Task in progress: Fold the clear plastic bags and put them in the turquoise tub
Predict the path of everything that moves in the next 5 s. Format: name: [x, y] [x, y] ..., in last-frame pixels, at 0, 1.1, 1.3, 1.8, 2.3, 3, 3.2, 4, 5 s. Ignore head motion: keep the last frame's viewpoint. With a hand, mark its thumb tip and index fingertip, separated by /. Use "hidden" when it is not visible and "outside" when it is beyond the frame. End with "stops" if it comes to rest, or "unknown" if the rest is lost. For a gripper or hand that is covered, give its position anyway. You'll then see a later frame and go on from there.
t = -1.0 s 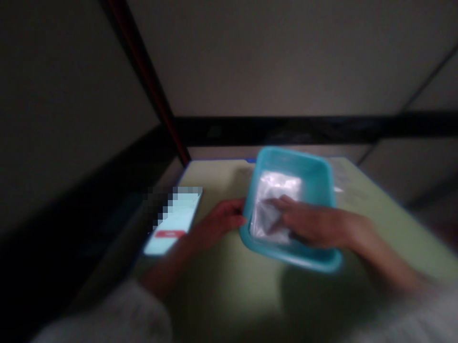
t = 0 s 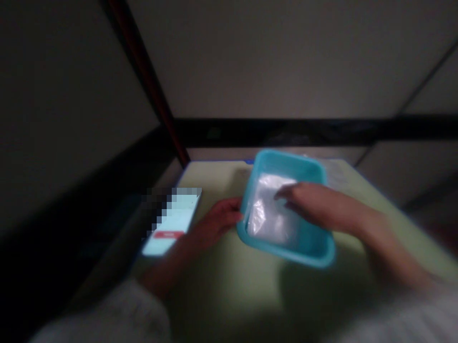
turquoise plastic tub: [286, 206] [233, 173] [226, 169] stops
folded clear plastic bag: [272, 208] [232, 174] [225, 169] stops
thin clear plastic bag: hidden [307, 179] [307, 179] [306, 179] [315, 183] [299, 220] [298, 222] [289, 219] [306, 268]
right hand: [289, 201]/[279, 203] [310, 216]/[303, 217] [318, 212]/[312, 214] [306, 202]/[304, 187] [297, 204]/[296, 182] [285, 278]/[268, 250] [290, 268]/[279, 255] [303, 224]/[298, 227] [284, 289]/[268, 240]

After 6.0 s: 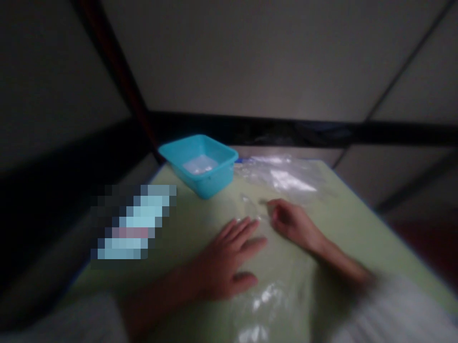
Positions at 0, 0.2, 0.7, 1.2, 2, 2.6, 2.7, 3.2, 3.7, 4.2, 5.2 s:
left hand: [253, 282]/[268, 243] [255, 290]/[274, 260] [257, 295]/[275, 271] [256, 297]/[276, 275] [256, 300]/[277, 271] [256, 300]/[277, 272] [257, 301]/[277, 272] [256, 300]/[276, 273] [256, 300]/[277, 273] [256, 299]/[277, 273] [257, 309]/[277, 264]
right hand: [273, 221]/[266, 208] [271, 227]/[270, 221] [275, 236]/[276, 213] [298, 214]/[292, 198] [275, 211]/[274, 191] [272, 226]/[268, 194] [280, 220]/[275, 190] [284, 209]/[279, 188] [281, 215]/[273, 194] [281, 211]/[280, 193] [267, 237]/[253, 213]

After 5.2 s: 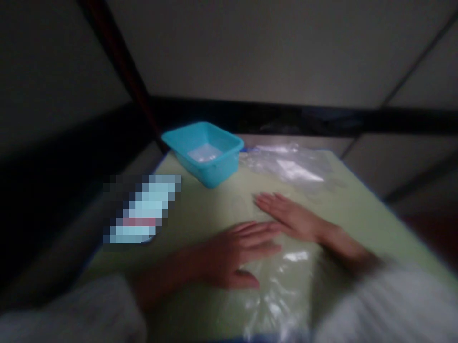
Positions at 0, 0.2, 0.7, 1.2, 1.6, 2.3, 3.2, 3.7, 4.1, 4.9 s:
thin clear plastic bag: [273, 260] [275, 262] [269, 260] [249, 240] [254, 250] [257, 251] [258, 236] [255, 235] stops
left hand: [263, 292]/[282, 251] [263, 298]/[284, 259] [262, 269]/[277, 241] [243, 218]/[250, 208] [257, 265]/[270, 235] [247, 238]/[254, 210] [236, 223]/[241, 195] [231, 220]/[233, 192] [230, 220]/[233, 192] [261, 263]/[262, 216]
right hand: [272, 226]/[258, 202] [270, 226]/[257, 203] [276, 216]/[266, 195] [279, 211]/[277, 206] [275, 211]/[262, 196] [264, 225]/[259, 197] [272, 211]/[265, 185] [269, 244]/[262, 204] [287, 238]/[276, 201] [258, 296]/[256, 224]

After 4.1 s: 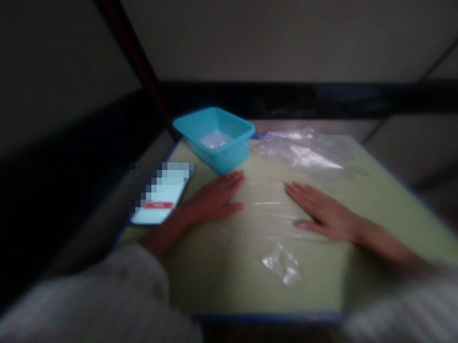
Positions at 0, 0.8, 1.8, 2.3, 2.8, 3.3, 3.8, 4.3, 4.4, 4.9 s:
left hand: [240, 208]/[243, 180] [272, 249]/[273, 205] unknown
right hand: [298, 226]/[288, 189] [269, 279]/[267, 212] [285, 228]/[290, 188] unknown

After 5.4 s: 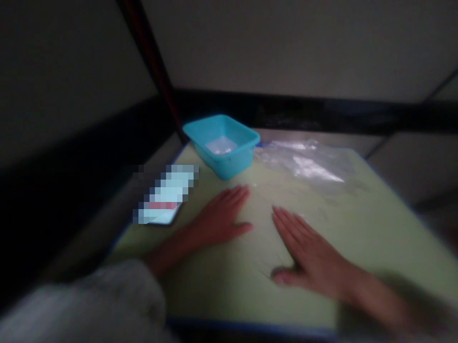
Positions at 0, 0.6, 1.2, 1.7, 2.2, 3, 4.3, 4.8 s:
left hand: [250, 227]/[248, 193] [244, 231]/[245, 195] [242, 232]/[246, 196] [289, 228]/[285, 196] [265, 220]/[268, 196] [250, 209]/[256, 188] [264, 237]/[267, 204] [263, 234]/[266, 204]
right hand: [274, 282]/[274, 218] [283, 300]/[279, 226] [287, 214]/[286, 186] [286, 214]/[286, 187] [287, 214]/[286, 186] [283, 214]/[284, 186] [280, 247]/[276, 199] [281, 292]/[271, 213]

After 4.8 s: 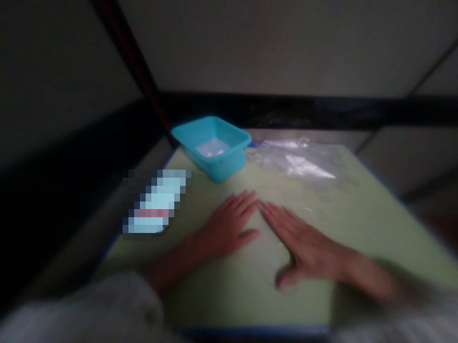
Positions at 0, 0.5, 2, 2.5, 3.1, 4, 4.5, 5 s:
left hand: [260, 234]/[262, 204] [249, 229]/[252, 198] [264, 225]/[269, 221] [259, 242]/[272, 218] [265, 257]/[278, 228] [271, 292]/[287, 241] [269, 298]/[287, 245] [267, 284]/[281, 234]
right hand: [281, 292]/[267, 213] [296, 310]/[268, 221] [292, 259]/[289, 267] [288, 223]/[284, 213] [289, 223]/[284, 214] [289, 224]/[282, 213] [289, 224]/[282, 212] [298, 212]/[294, 203]

